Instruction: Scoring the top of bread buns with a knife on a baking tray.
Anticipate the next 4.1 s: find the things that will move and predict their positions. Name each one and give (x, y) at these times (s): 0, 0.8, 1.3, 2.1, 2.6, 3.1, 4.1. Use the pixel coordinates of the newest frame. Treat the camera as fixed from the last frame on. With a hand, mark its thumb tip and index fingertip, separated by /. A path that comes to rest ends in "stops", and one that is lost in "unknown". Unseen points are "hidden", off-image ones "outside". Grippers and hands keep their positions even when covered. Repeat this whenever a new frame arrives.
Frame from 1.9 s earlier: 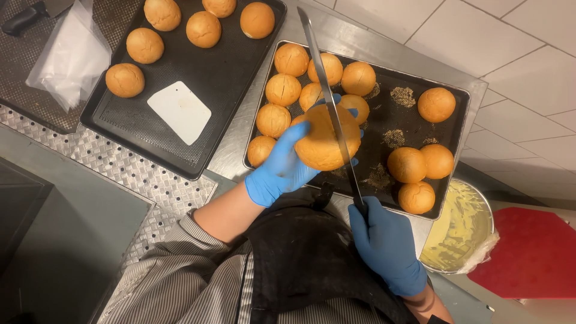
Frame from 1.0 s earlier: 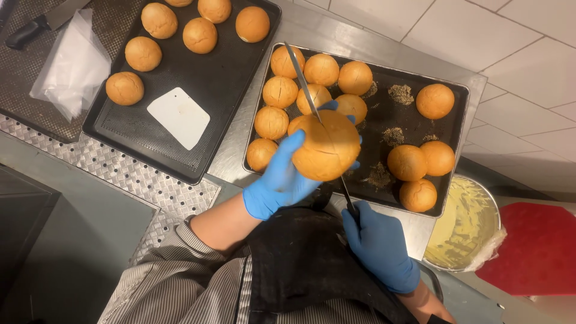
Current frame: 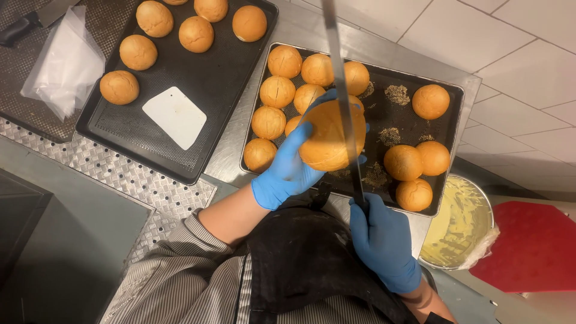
long serrated bread knife: (344, 103) (345, 105) (340, 110) (447, 126) (501, 146) (483, 154) (331, 106)
round golden bun: (331, 136) (351, 146) (349, 138) (347, 149) (354, 139) (354, 139) hidden
round golden bun: (402, 162) (402, 162) (402, 162) (402, 162) (423, 164) (397, 156) (327, 149)
left hand: (308, 124)/(334, 99) (324, 133)/(352, 110) (330, 134)/(344, 113) (338, 171)/(357, 142) (413, 176)/(411, 139) (392, 159)/(391, 144) (309, 146)/(331, 116)
right hand: (354, 208)/(356, 200) (353, 204)/(359, 200) (353, 197)/(362, 195) (425, 201)/(421, 211) (460, 218)/(455, 223) (446, 219)/(443, 223) (345, 205)/(350, 197)

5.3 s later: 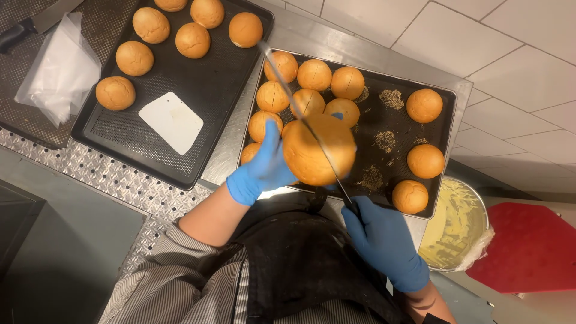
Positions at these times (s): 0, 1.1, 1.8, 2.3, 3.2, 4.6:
long serrated bread knife: (310, 131) (323, 113) (314, 131) (337, 104) (328, 103) (485, 124)
round golden bun: (319, 149) (332, 161) (323, 150) (324, 134) (334, 132) (342, 168)
left hand: (277, 129)/(327, 123) (308, 147)/(335, 126) (273, 124)/(331, 122) (296, 116)/(329, 96) (299, 112)/(335, 100) (340, 183)/(346, 152)
right hand: (345, 214)/(349, 208) (342, 210)/(349, 205) (350, 209)/(358, 204) (350, 212)/(354, 204) (345, 209)/(353, 205) (434, 197)/(437, 207)

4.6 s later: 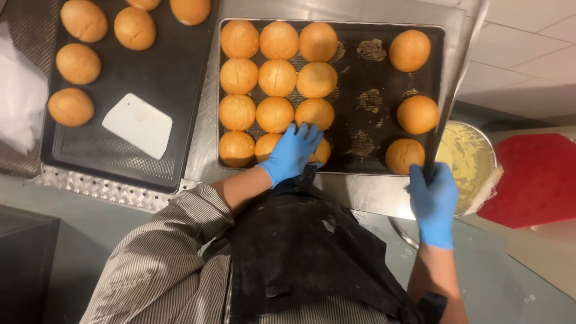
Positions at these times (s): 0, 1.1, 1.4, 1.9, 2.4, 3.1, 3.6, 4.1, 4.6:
long serrated bread knife: (459, 76) (468, 61) (320, 70) (286, 82) (278, 86) (266, 124) (272, 101) (272, 124) (274, 127)
round golden bun: (315, 150) (306, 158) stops
round golden bun: (405, 156) (361, 134) (283, 124) (282, 156) (284, 149) (265, 158) (258, 149) (242, 144) (261, 150)
left hand: (318, 164)/(319, 131) (348, 127)/(369, 108) (240, 111)/(294, 82) (263, 159)/(302, 111) (260, 148)/(294, 117) (215, 134)/(284, 116) (225, 134)/(271, 91) (213, 134)/(256, 85) (234, 138)/(271, 104)
right hand: (414, 164)/(418, 175) (383, 148)/(381, 146) (338, 181)/(338, 168) (318, 195)/(326, 186) (315, 197)/(322, 190) (316, 208)/(323, 202) (318, 208)/(324, 200) (323, 215)/(331, 208) (317, 211)/(324, 205)

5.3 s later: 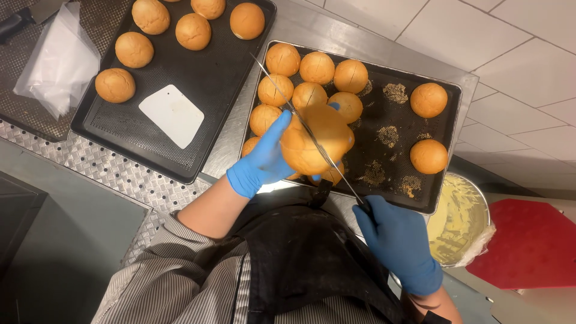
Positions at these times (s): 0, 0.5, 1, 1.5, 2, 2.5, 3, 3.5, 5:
long serrated bread knife: (313, 137) (339, 100) (327, 118) (339, 121) (339, 112) (412, 128) (541, 147) (487, 114) (443, 95)
round golden bun: (315, 140) (330, 125) (321, 113) (339, 131) (344, 138) (349, 136) (368, 181) (360, 182) (360, 182)
round golden bun: (429, 157) (429, 157) (429, 157) (429, 157) (429, 157) (429, 157) (429, 157) (428, 156) (311, 134)
left hand: (286, 110)/(328, 112) (306, 108)/(338, 95) (300, 105)/(330, 92) (317, 117)/(346, 99) (325, 127)/(354, 120) (356, 132)/(355, 116) (374, 191)/(387, 174) (352, 168)/(358, 149) (280, 119)/(321, 103)
right hand: (356, 214)/(364, 206) (352, 206)/(359, 199) (350, 212)/(358, 206) (348, 211)/(355, 206) (349, 204)/(358, 201) (396, 210)/(396, 212) (453, 184)/(461, 191) (442, 152)/(443, 167) (368, 176)/(359, 173)

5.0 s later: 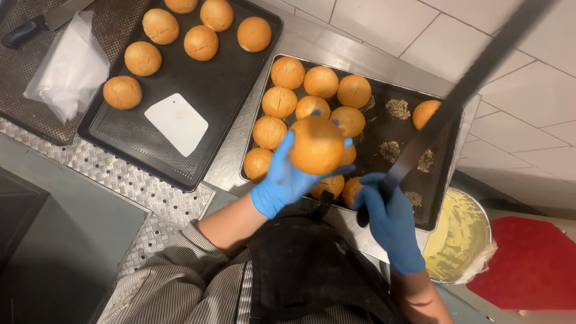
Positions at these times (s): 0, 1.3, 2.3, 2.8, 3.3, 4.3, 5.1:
long serrated bread knife: (445, 112) (321, 120) (326, 125) (323, 134) (312, 140) (333, 120) (327, 117)
round golden bun: (316, 145) (328, 164) (316, 150) (321, 153) (310, 143) (327, 143) (332, 141)
left hand: (287, 129)/(327, 115) (309, 161)/(338, 131) (287, 131)/(330, 119) (295, 145)/(331, 118) (279, 131)/(318, 108) (297, 132)/(332, 120) (311, 126)/(339, 112)
right hand: (370, 188)/(361, 185) (341, 216)/(349, 205) (350, 225)/(362, 212) (348, 224)/(358, 210) (343, 226)/(351, 216) (349, 225)/(358, 209) (345, 218)/(355, 204)

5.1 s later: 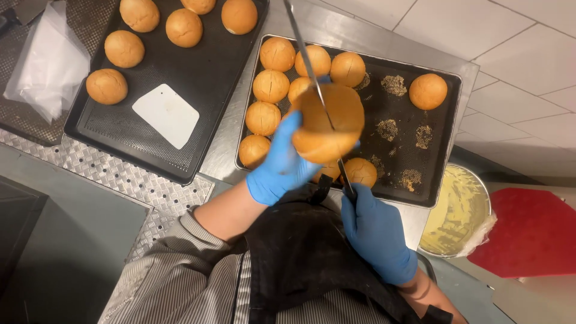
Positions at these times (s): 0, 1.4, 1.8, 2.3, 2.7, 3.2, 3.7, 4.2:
long serrated bread knife: (320, 97) (491, 129) (517, 158) (531, 186) (535, 157) (431, 90) (297, 107) (300, 112)
round golden bun: (328, 123) (368, 151) (368, 146) (366, 138) stops
round golden bun: (428, 92) (428, 92) (428, 92) (432, 85) (420, 166) (342, 152) (293, 142) (299, 130)
left hand: (304, 106)/(332, 91) (380, 159)/(398, 142) (370, 142)/(400, 134) (429, 100)/(472, 68) (422, 174)/(472, 147) (333, 148)/(362, 117) (252, 135)/(307, 108) (266, 133)/(309, 97)
right hand: (344, 200)/(353, 186) (453, 201)/(449, 202) (469, 214)/(463, 218) (467, 232)/(463, 235) (462, 188)/(464, 181) (378, 164)/(383, 149) (333, 209)/(341, 195) (328, 209)/(335, 199)

